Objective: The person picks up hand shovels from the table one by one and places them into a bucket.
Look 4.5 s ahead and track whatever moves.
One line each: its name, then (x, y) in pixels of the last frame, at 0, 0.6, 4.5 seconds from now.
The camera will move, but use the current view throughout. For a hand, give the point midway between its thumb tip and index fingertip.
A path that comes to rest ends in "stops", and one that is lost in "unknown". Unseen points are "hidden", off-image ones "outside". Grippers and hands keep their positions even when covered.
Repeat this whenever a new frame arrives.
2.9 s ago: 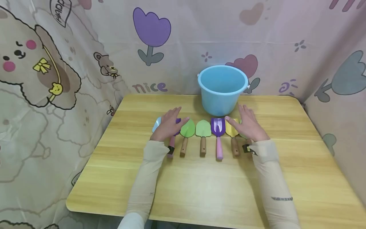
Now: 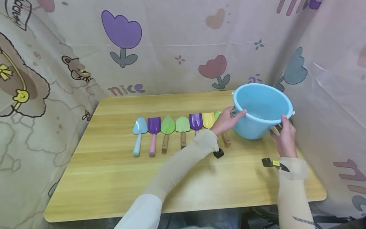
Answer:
light blue plastic bucket: (260, 111) (260, 120) hidden
left hand: (241, 107) (238, 118) (132, 140)
right hand: (283, 113) (282, 125) unknown

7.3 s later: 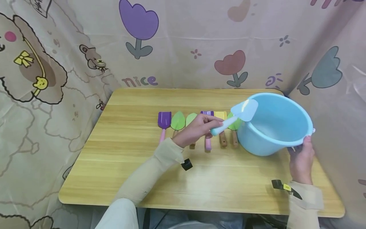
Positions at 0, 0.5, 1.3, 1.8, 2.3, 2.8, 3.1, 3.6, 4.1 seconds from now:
light blue hand shovel: (237, 116) (246, 116) (245, 108) (247, 108) (257, 113) (257, 119) (258, 121) hidden hidden
left hand: (221, 124) (231, 124) (235, 117) (233, 115) (245, 114) (253, 112) (258, 113) (260, 117) (261, 118)

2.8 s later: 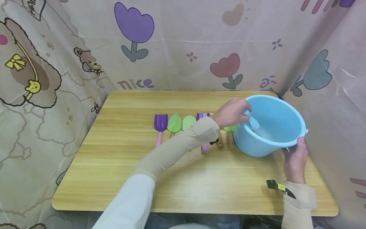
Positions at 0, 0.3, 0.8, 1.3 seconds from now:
left hand: (248, 113) (253, 115) (255, 119) (255, 120)

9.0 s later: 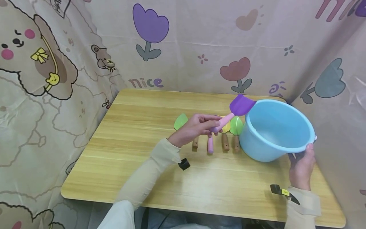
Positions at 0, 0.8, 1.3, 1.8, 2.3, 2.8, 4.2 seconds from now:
purple shovel with pink handle: (234, 114) (254, 120) (262, 124) (262, 125) (262, 124) (262, 128) (262, 134)
left hand: (218, 123) (240, 125) (245, 126) (252, 123) (254, 124) (258, 127) (255, 124)

